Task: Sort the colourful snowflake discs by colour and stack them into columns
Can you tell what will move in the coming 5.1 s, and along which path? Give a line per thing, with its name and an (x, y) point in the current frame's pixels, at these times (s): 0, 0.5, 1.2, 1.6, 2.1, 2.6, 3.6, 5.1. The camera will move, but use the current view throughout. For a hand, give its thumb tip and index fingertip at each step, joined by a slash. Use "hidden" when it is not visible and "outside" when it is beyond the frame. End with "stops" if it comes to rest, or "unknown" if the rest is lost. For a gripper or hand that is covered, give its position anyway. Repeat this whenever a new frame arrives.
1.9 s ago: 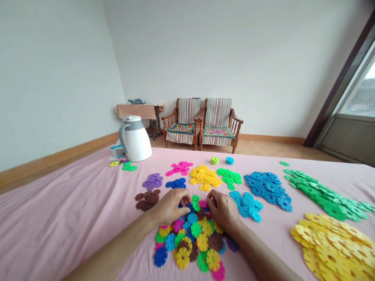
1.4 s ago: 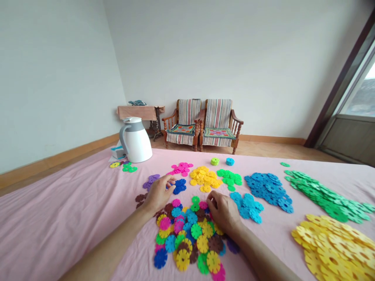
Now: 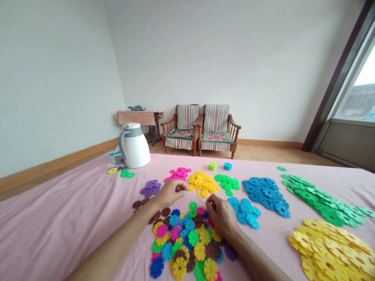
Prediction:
pink snowflake disc: (201, 211) (202, 209) (179, 178) hidden hidden hidden hidden hidden
pink snowflake disc: hidden (212, 222) (212, 222) (212, 222) (212, 217) (205, 205) hidden hidden
pink snowflake disc: hidden (222, 223) (222, 223) (222, 223) (222, 223) (222, 223) (222, 223) (217, 217)
left hand: (186, 192)/(187, 192) (203, 208)/(206, 212) (179, 181)/(182, 180) (211, 224)/(215, 225) (212, 226)/(213, 220) (202, 205)/(203, 203) (183, 208)/(186, 209) (181, 206)/(185, 209)
right hand: (209, 203)/(208, 208) (219, 193)/(217, 198) (218, 194)/(218, 200) (224, 191)/(223, 196) (223, 192)/(223, 198) (223, 192)/(222, 198) (220, 208)/(218, 206) (221, 216)/(219, 217)

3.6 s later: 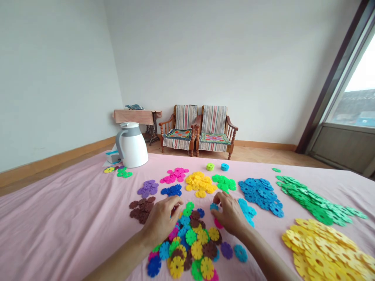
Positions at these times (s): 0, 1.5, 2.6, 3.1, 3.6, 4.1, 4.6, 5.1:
pink snowflake disc: (218, 223) (213, 217) (172, 195) (173, 177) hidden hidden hidden hidden
pink snowflake disc: (159, 230) (159, 230) (159, 230) (159, 230) (159, 230) (162, 229) (168, 181) hidden
left hand: (180, 207)/(184, 209) (178, 206)/(182, 208) (172, 195)/(173, 194) (171, 179)/(172, 177) (171, 208)/(172, 208) (158, 234)/(161, 226) (169, 188)/(169, 184) (173, 236)/(177, 227)
right hand: (217, 208)/(215, 206) (218, 216)/(215, 217) (207, 206)/(206, 211) stops

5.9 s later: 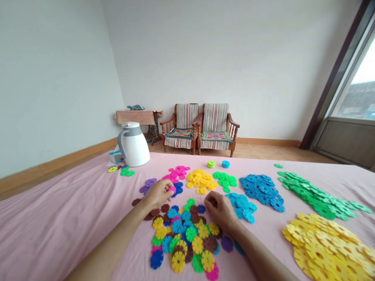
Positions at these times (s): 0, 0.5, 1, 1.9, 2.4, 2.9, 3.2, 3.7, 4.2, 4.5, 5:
dark blue snowflake disc: hidden hidden (177, 215) (178, 220) (178, 223) (174, 187) hidden hidden hidden hidden hidden
brown snowflake disc: (194, 210) (194, 210) (194, 210) (194, 210) (194, 210) (194, 210) (195, 208) (180, 193) (151, 198) hidden hidden
left hand: (175, 192)/(175, 191) (174, 204)/(175, 202) (177, 221)/(178, 213) (172, 232)/(180, 217) (181, 224)/(181, 215) (178, 190)/(177, 188) (196, 213)/(202, 208) (181, 196)/(187, 197) (150, 200)/(155, 202) (162, 226)/(167, 218) (163, 221)/(167, 216)

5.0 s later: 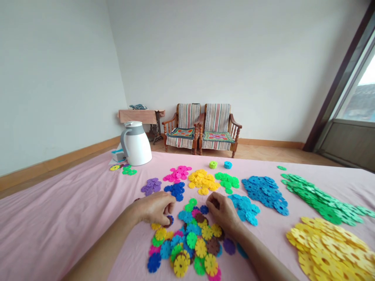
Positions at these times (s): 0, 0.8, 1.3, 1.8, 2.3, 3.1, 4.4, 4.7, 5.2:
brown snowflake disc: (167, 219) (150, 204) hidden hidden hidden hidden hidden hidden hidden
yellow snowflake disc: (156, 226) (156, 226) (159, 221) (159, 219) (180, 207) hidden hidden hidden hidden
dark blue snowflake disc: (171, 219) (171, 219) (171, 219) (171, 219) (171, 219) (171, 219) (171, 219) (170, 217) (180, 224)
left hand: (165, 221)/(168, 216) (147, 203)/(154, 205) (153, 225)/(158, 221) (152, 223)/(158, 218) (178, 208)/(180, 207) (167, 227)/(169, 225) (175, 203)/(180, 205) (162, 221)/(171, 219) (171, 211)/(173, 212)

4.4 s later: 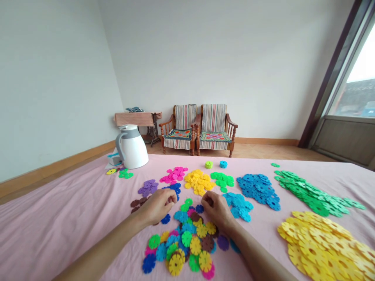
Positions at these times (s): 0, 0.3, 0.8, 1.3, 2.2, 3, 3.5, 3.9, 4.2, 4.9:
dark blue snowflake disc: (166, 219) (166, 218) (176, 224) hidden hidden hidden hidden hidden hidden hidden
heap of mixed-colour snowflake discs: (186, 240) (186, 240) (186, 240) (189, 240) (204, 236) (200, 230) (197, 231) (194, 233) stops
left hand: (170, 204)/(176, 206) (158, 222)/(168, 220) (167, 212)/(169, 213) outside/(183, 224) (207, 233)/(205, 207) (193, 215)/(199, 212) (194, 216)/(196, 203) (193, 218)/(196, 208) (193, 218)/(196, 208) (192, 219)/(195, 212)
right hand: (205, 202)/(205, 206) (206, 202)/(204, 206) (205, 202)/(204, 206) (206, 202)/(204, 206) (205, 192)/(205, 203) (202, 198)/(202, 200) (201, 206)/(198, 203) (201, 203)/(200, 204) (204, 201)/(204, 205) (214, 194)/(210, 194)

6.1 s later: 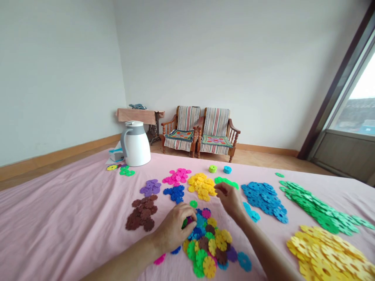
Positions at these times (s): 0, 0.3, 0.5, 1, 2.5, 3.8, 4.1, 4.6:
green snowflake disc: (193, 205) (194, 204) (195, 204) (235, 187) hidden hidden hidden hidden
left hand: (194, 224)/(198, 225) (188, 215)/(192, 219) (188, 214)/(192, 216) (188, 211)/(191, 214) (182, 210)/(190, 211) stops
right hand: (219, 191)/(214, 190) (198, 205)/(191, 202) (199, 206)/(195, 203) (233, 188)/(230, 186) (208, 214)/(202, 214) (207, 270)/(204, 255) (220, 220)/(216, 218) (225, 207)/(221, 208)

